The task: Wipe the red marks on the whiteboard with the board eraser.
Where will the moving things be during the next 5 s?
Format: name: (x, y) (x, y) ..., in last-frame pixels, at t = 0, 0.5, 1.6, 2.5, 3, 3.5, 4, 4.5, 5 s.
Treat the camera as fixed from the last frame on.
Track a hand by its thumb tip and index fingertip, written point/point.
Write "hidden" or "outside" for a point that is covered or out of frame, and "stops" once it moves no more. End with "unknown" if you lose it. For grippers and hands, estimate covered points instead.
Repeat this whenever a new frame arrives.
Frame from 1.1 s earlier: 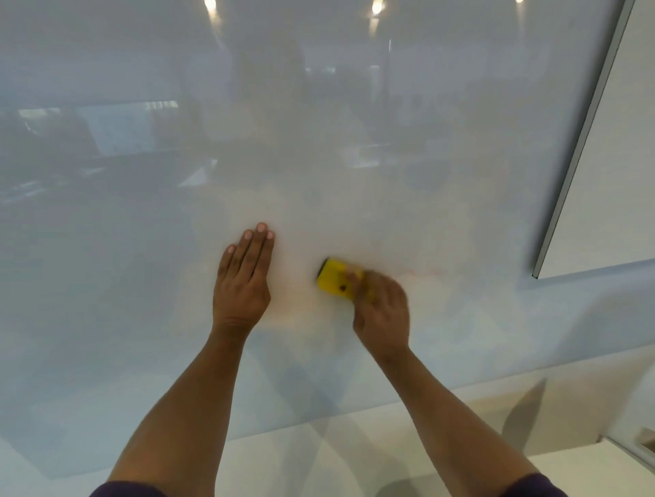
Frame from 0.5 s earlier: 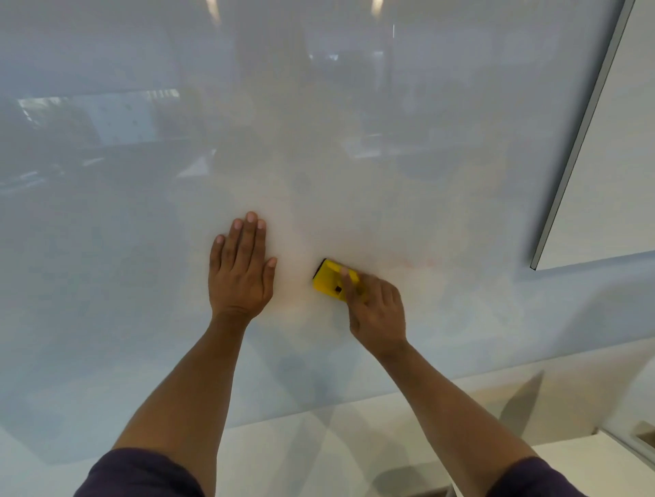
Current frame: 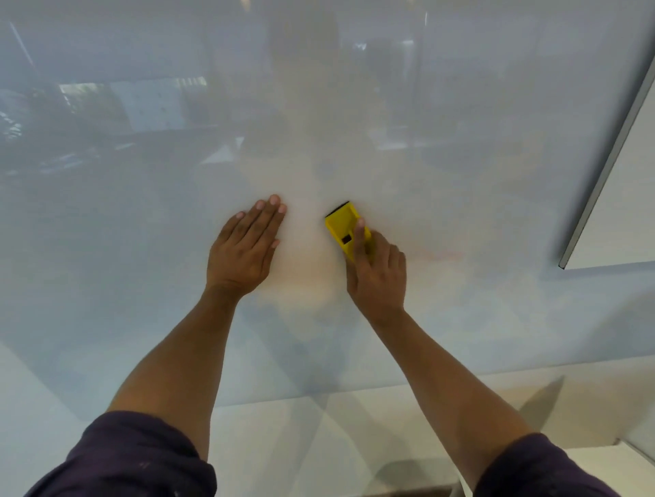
yellow board eraser: (350, 232) (317, 296) (435, 266) (492, 247) (481, 247) (476, 227) (278, 244) (259, 306) (318, 374)
left hand: (267, 233)/(272, 199) (280, 238)/(271, 199) (415, 210)/(435, 177) (389, 215)/(414, 186) (386, 213)/(407, 182) (348, 177)/(357, 135) (225, 172)/(239, 127) (235, 271)/(237, 235) (311, 389)/(303, 355)
right hand: (357, 250)/(362, 221) (341, 300)/(312, 283) (420, 284)/(444, 257) (471, 260)/(510, 241) (457, 260)/(496, 240) (454, 237)/(494, 221) (298, 268)/(283, 236) (268, 312)/(246, 309) (332, 385)/(321, 355)

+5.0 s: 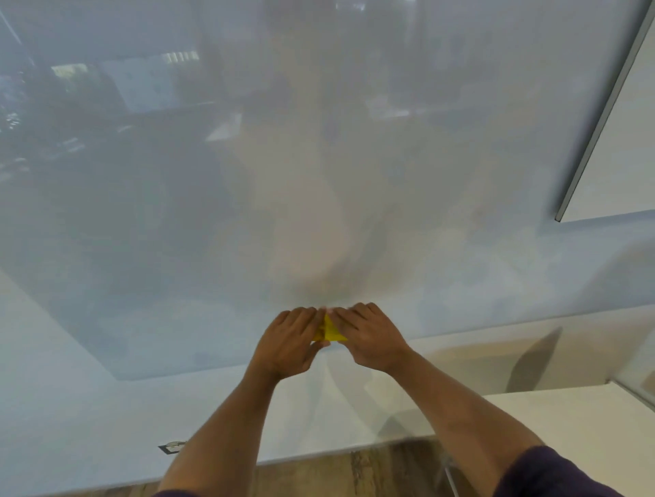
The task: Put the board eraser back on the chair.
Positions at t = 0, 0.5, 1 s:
yellow board eraser: (329, 326) (472, 393) (602, 453)
left hand: (323, 338)/(314, 311) (430, 412)/(435, 376) (545, 432)/(564, 418)
right hand: (342, 335)/(331, 309) (498, 414)/(505, 383) outside/(638, 486)

